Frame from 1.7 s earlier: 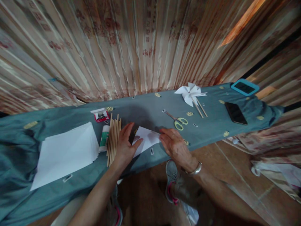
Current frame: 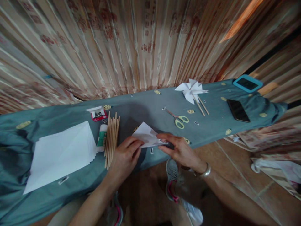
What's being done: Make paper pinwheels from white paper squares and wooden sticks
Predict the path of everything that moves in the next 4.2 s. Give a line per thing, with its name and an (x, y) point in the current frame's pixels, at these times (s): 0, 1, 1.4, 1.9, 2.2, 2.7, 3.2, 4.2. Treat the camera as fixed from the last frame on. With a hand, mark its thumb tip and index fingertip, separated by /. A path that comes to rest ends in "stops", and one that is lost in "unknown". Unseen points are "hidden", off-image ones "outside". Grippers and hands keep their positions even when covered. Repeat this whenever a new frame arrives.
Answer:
folded white paper square: (147, 136) (146, 139) (144, 140) (143, 140) (143, 140) (139, 139) (140, 140) (143, 139)
left hand: (140, 145)/(145, 145) (136, 150)/(136, 133) (133, 151)/(136, 142) (132, 151)/(135, 146) (133, 147)/(135, 147) (156, 158)/(154, 141) (158, 162)/(153, 142) (156, 160)/(155, 142)
right hand: (160, 146)/(156, 140) (154, 137)/(154, 133) (154, 137)/(151, 134) (154, 137)/(150, 134) (153, 138)/(150, 135) (154, 137)/(150, 135) (153, 137)/(150, 135) (160, 139)/(157, 132)

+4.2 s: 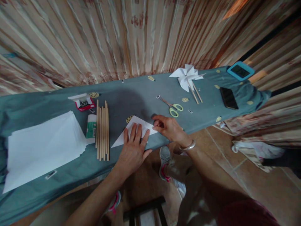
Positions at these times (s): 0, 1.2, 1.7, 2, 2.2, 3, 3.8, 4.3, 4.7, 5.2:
folded white paper square: (135, 129) (137, 129) (136, 129) (136, 129) (137, 128) (138, 129) (137, 131) (138, 129) (137, 131) (146, 134)
left hand: (150, 148)/(149, 131) (151, 149)/(149, 131) (151, 149)/(149, 131) (151, 149)/(149, 131) (151, 149)/(153, 132) (142, 152)/(144, 137) (123, 159)/(120, 143) (135, 157)/(133, 139) (138, 154)/(137, 140) (146, 154)/(148, 139)
right hand: (154, 128)/(151, 121) (150, 134)/(151, 120) (154, 132)/(153, 120) (163, 129)/(160, 118) (166, 129)/(163, 118) (157, 132)/(157, 121) (158, 132)/(157, 122) (150, 128)/(149, 118) (149, 131)/(146, 120) (158, 138)/(152, 136)

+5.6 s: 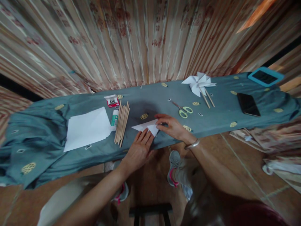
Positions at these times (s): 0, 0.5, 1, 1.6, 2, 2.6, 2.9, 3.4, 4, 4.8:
folded white paper square: (150, 127) (146, 129) (144, 129) (143, 130) (143, 130) (144, 129) (145, 127) stops
left hand: (152, 149)/(155, 136) (150, 153)/(151, 140) (150, 153)/(151, 140) (147, 149)/(147, 139) (144, 148)/(144, 134) (144, 148)/(144, 133) (143, 146)/(143, 132) (142, 146)/(143, 132) (143, 147)/(144, 133) (143, 145)/(145, 132)
right hand: (157, 127)/(155, 127) (147, 124)/(145, 125) (144, 124)/(142, 126) (143, 124)/(142, 125) (143, 124)/(142, 126) (143, 124)/(141, 126) (146, 124)/(143, 118) (155, 137)/(148, 134) (155, 138)/(149, 132) (153, 140)/(146, 136)

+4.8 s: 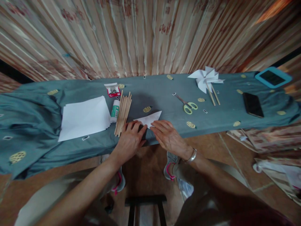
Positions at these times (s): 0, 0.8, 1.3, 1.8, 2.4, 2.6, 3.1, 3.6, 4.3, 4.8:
left hand: (144, 139)/(147, 126) (143, 139)/(146, 126) (143, 139)/(146, 126) (143, 138)/(147, 126) (143, 141)/(151, 131) (143, 141)/(152, 131) (145, 142)/(153, 130) (145, 144)/(153, 132) (144, 141)/(148, 127) (142, 140)/(147, 127)
right hand: (155, 135)/(148, 130) (162, 125)/(157, 119) (161, 128)/(155, 123) (162, 132)/(152, 128) (162, 129)/(154, 125) (162, 129)/(154, 126) (161, 130)/(153, 126) (161, 130)/(154, 126) (159, 137)/(151, 131) (150, 134)/(147, 122)

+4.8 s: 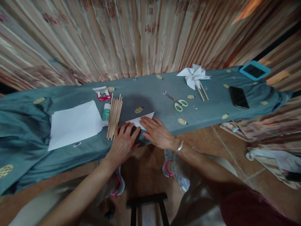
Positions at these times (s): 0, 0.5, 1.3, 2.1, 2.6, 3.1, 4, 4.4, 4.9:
folded white paper square: (140, 121) (142, 120) (142, 121) (142, 121) (140, 105) (137, 99) (140, 102) (146, 100) (142, 112)
left hand: (136, 141)/(140, 128) (136, 140)/(140, 127) (136, 139)/(140, 126) (138, 142)/(142, 127) (133, 114)/(118, 100) (124, 106)/(141, 108) (148, 113)/(146, 116) (138, 104)/(149, 115) (146, 114)/(143, 110)
right hand: (143, 134)/(139, 123) (142, 143)/(141, 126) (146, 123)/(143, 115) (151, 118)/(148, 108) (157, 100)/(156, 95) (158, 92)/(157, 85) (161, 95)/(161, 88) (167, 93)/(166, 87) (166, 92)/(160, 91)

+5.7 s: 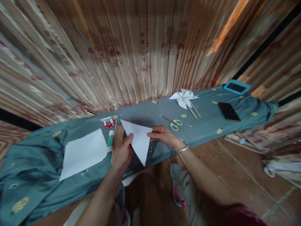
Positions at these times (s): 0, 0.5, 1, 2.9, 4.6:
folded white paper square: (140, 139) (141, 137) (150, 141) (122, 122) (125, 118)
green-handled scissors: (173, 122) (173, 122) (173, 122) (166, 127) (135, 137)
left hand: (136, 134)/(137, 132) (124, 130)/(130, 130) (132, 134)/(133, 132) (123, 133)/(111, 122) (129, 131)/(116, 121)
right hand: (147, 135)/(147, 136) (146, 135)/(150, 137) (147, 133)/(152, 138) (169, 129)/(169, 125) (138, 145)/(135, 144)

